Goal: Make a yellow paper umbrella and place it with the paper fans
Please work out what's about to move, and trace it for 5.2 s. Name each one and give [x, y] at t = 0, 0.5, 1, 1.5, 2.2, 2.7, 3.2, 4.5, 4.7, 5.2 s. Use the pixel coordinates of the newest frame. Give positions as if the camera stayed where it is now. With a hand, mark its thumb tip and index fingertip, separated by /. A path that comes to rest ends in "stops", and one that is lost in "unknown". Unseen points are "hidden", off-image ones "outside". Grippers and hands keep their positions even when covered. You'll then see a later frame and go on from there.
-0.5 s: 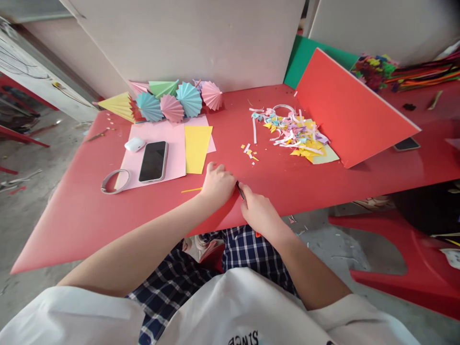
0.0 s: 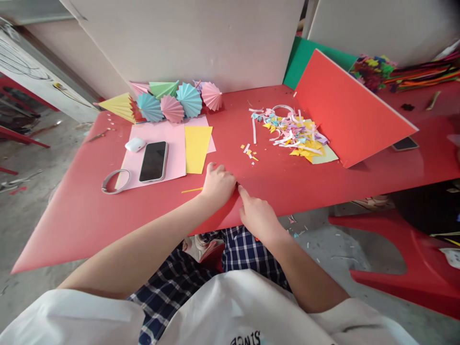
yellow paper umbrella: [219, 186] [219, 184] [218, 184] [216, 191] [214, 190] [214, 193] [206, 191] [206, 174] [207, 183] [209, 182]
orange utility knife: [258, 190] [270, 182] [280, 175] [282, 180] stops
left hand: [230, 181]/[230, 188] [231, 179]/[230, 185] [233, 178]/[233, 183] [234, 185]/[236, 187] [235, 184]/[233, 188] [234, 186]/[234, 189] [225, 183]/[228, 182] [220, 170]/[227, 174] [224, 168]/[225, 172] [230, 173]/[231, 173]
right hand: [245, 206]/[240, 186] [246, 212]/[241, 190] [276, 179]/[279, 164] [246, 188]/[239, 185] [246, 187]/[239, 184] [258, 182]/[252, 182] [275, 140]/[270, 137] [271, 142]/[268, 151] [275, 142]/[269, 140] [243, 176]/[231, 170]

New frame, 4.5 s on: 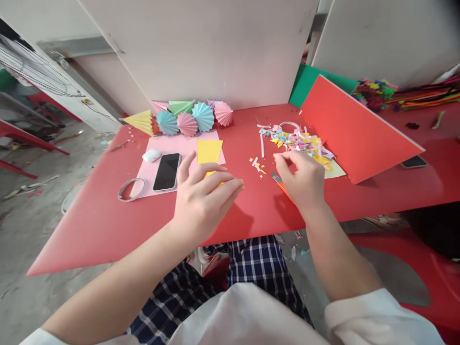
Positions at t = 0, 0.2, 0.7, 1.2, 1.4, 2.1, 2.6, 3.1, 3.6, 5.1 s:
yellow paper umbrella: [223, 187] [224, 196] [226, 195] [227, 196] [226, 195] [228, 199] [229, 197] [228, 190] [225, 192] [187, 152]
left hand: [236, 183]/[242, 187] [240, 182]/[241, 186] [245, 187]/[247, 187] [247, 188]/[247, 188] [246, 188]/[248, 186] [245, 188]/[246, 189] [241, 184]/[243, 182] [207, 160]/[214, 162] [206, 162]/[210, 161] [159, 162]/[176, 162]
right hand: [282, 158]/[279, 167] [284, 157]/[277, 154] [258, 190]/[247, 184] [257, 186]/[253, 187] [258, 187]/[251, 183] [256, 188]/[252, 190] [274, 166]/[275, 156] [232, 210]/[231, 218] [232, 217]/[230, 225] [186, 165]/[191, 167]

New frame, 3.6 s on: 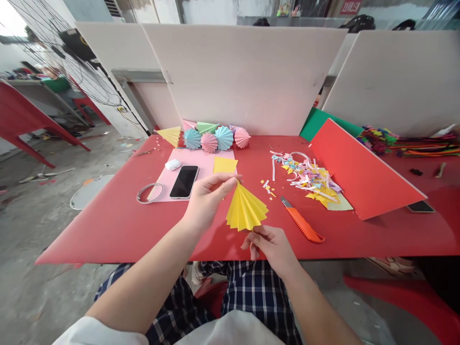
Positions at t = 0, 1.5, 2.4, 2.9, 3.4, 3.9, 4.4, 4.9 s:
yellow paper umbrella: [246, 208] [213, 168] [209, 166] [214, 166] [214, 162] [214, 167] [216, 165] [198, 161]
left hand: [237, 180]/[239, 179] [187, 173]/[199, 174] [210, 190]/[213, 194] [207, 190]/[210, 186] [212, 190]/[213, 188] [215, 191]/[217, 191] [219, 195]/[217, 197] [209, 188]/[212, 187]
right hand: [248, 232]/[244, 241] [210, 179]/[213, 181] [209, 180]/[210, 182] [212, 179]/[213, 179] [214, 176]/[211, 176] [211, 178]/[212, 180] [219, 173]/[217, 175] [219, 172]/[214, 178]

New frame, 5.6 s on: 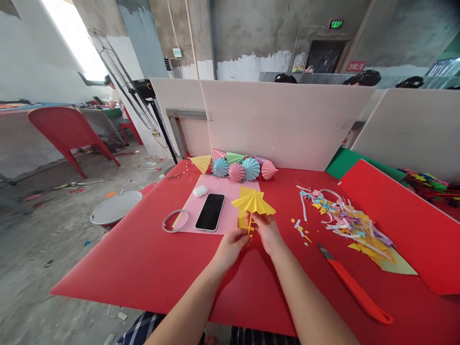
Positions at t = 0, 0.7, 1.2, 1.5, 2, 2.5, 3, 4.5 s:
yellow paper umbrella: [253, 205] [257, 204] [257, 203] [259, 203] [248, 202] [256, 202] [253, 202] [267, 218]
left hand: [253, 237]/[254, 235] [252, 232]/[252, 231] [251, 230]/[252, 230] [252, 231]/[253, 232] [246, 226]/[249, 227] [252, 231]/[254, 232] [253, 234]/[250, 234] [255, 241]/[257, 243]
right hand: [252, 212]/[249, 214] [255, 210]/[255, 211] [257, 210]/[256, 209] [258, 209]/[258, 209] [247, 214]/[245, 215] [256, 210]/[254, 210] [255, 210]/[254, 212] [276, 203]/[265, 201]

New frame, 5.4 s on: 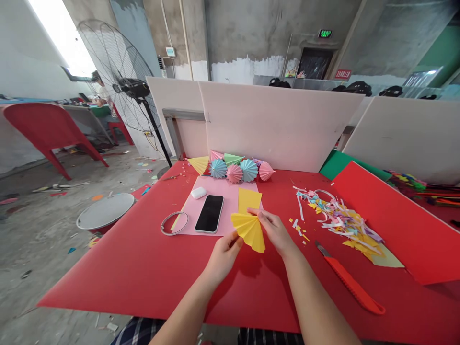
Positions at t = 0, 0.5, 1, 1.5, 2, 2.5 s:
yellow paper umbrella: [250, 230] [247, 230] [245, 232] [265, 148] [250, 154] [247, 158]
left hand: [245, 238]/[249, 239] [240, 239]/[246, 242] [242, 238]/[248, 239] [224, 226]/[229, 218] [231, 237]/[238, 227] [235, 241]/[243, 233]
right hand: [259, 213]/[249, 210] [257, 217]/[255, 215] [256, 216]/[256, 217] [276, 139]/[276, 142] [254, 145]/[255, 147] [253, 164]/[252, 167]

